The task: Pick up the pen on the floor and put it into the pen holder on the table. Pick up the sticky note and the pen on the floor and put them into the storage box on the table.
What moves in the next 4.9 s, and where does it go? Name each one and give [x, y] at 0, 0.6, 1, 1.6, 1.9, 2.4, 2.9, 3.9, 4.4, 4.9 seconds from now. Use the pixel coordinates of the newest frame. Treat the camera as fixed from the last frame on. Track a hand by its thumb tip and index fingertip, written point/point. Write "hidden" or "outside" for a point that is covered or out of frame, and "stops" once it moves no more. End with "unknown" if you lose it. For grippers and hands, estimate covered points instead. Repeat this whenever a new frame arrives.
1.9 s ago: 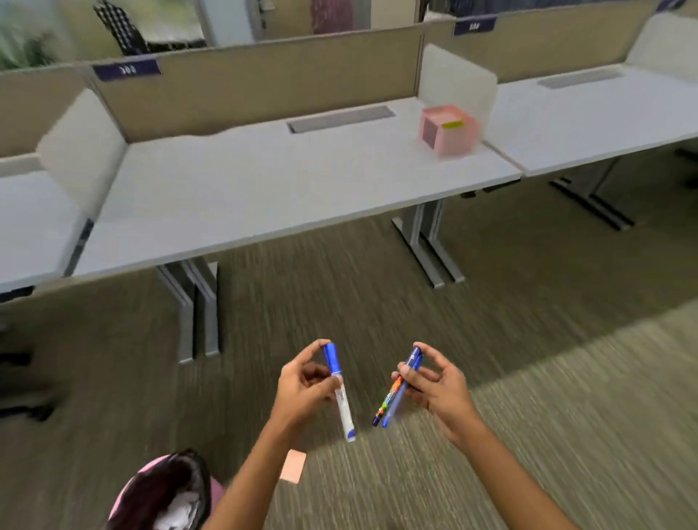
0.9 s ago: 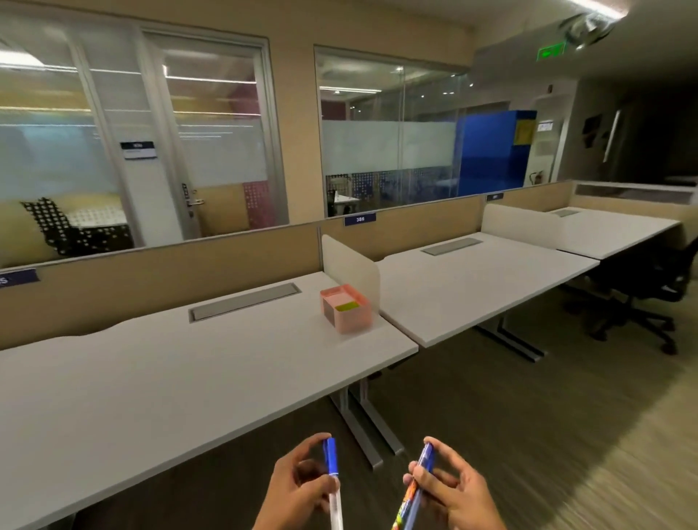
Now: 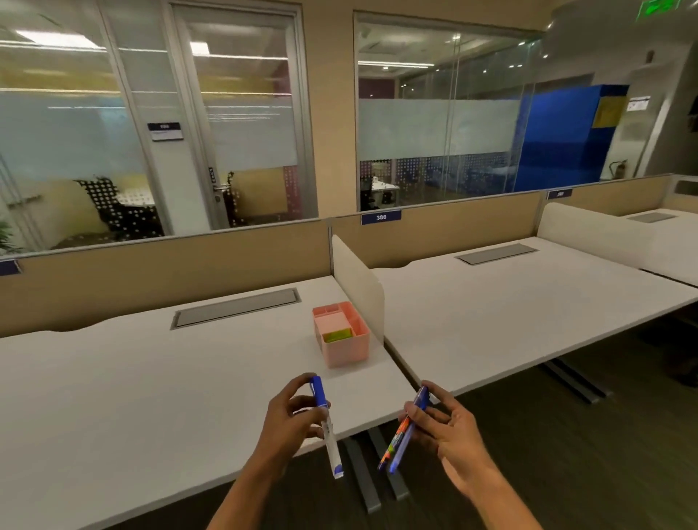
white marker with blue cap: [328, 427] [343, 368] [331, 305] [341, 288] [344, 296] [349, 308] stops
bunch of blue and orange pens: [405, 429] [402, 365] [385, 314] [359, 293] [356, 309] [356, 316] [353, 321] stops
left hand: [325, 415]/[318, 379] [339, 357]/[337, 333] [330, 298]/[328, 282] [342, 283]/[337, 269] [346, 290]/[343, 278] [347, 289]/[345, 291] [330, 283]/[328, 289] [273, 323]/[275, 330] [166, 417]/[169, 419] outside
right hand: [409, 417]/[416, 384] [407, 352]/[410, 335] [387, 303]/[392, 291] [353, 288]/[355, 273] [349, 300]/[352, 287] [349, 304]/[351, 294] [349, 304]/[348, 303] [300, 322]/[300, 335] [194, 403]/[193, 420] [114, 517]/outside

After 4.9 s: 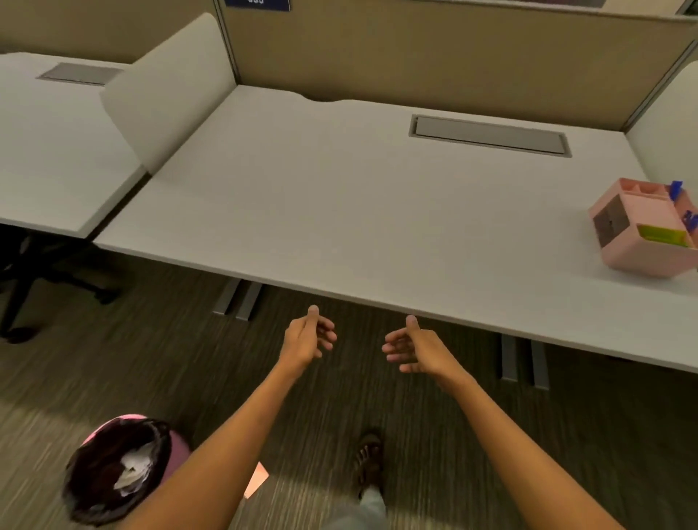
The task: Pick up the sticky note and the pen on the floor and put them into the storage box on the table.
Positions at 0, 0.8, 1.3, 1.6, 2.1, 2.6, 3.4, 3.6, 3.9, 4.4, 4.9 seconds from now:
salmon-pink sticky note pad: [254, 479] [254, 479] [254, 479] [254, 479] [254, 479] [254, 479] [255, 479] [249, 484] [247, 518] outside outside
left hand: [315, 307]/[332, 330] [172, 506]/outside outside outside outside outside [253, 488]/[245, 469] [246, 486]/[244, 475] [243, 519]/[248, 487] outside outside
right hand: [407, 316]/[385, 340] [279, 504]/outside outside outside outside outside outside/[302, 513] outside/[313, 516] outside/[313, 516] outside outside

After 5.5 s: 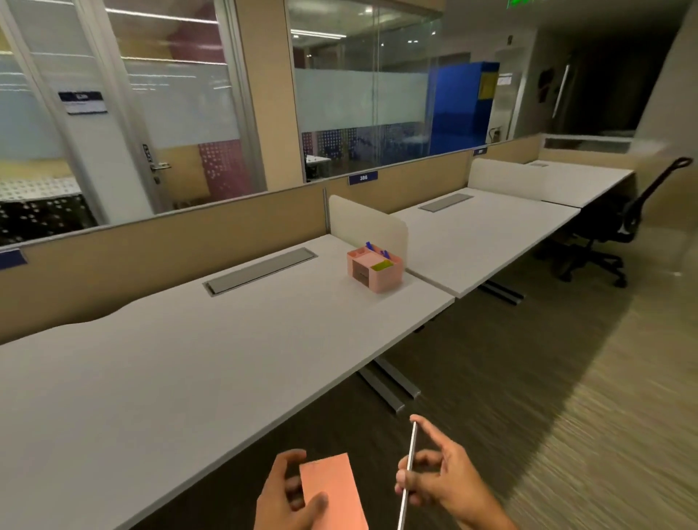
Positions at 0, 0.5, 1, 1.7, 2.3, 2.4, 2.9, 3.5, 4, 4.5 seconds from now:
salmon-pink sticky note pad: [334, 498] [362, 397] [393, 305] [377, 262] [376, 250] [378, 253] [383, 265] stops
thin silver pen: [408, 479] [410, 395] [425, 302] [408, 258] [405, 248] [406, 247] [403, 245] [361, 229] [352, 243] [357, 242]
left hand: [332, 498]/[311, 458] [360, 390]/[345, 368] [388, 299]/[378, 287] [372, 257]/[364, 250] [371, 244]/[363, 240] [372, 246]/[367, 243] [368, 256]/[366, 258] [346, 249]/[350, 253] [342, 251]/[349, 258] [355, 254]/[362, 266]
right hand: [395, 494]/[406, 419] [405, 383]/[420, 344] [423, 289]/[425, 268] [404, 246]/[408, 237] [403, 237]/[401, 229] [404, 236]/[401, 229] [400, 234]/[395, 228] [361, 220]/[360, 211] [348, 229]/[346, 228] [349, 221]/[348, 231]

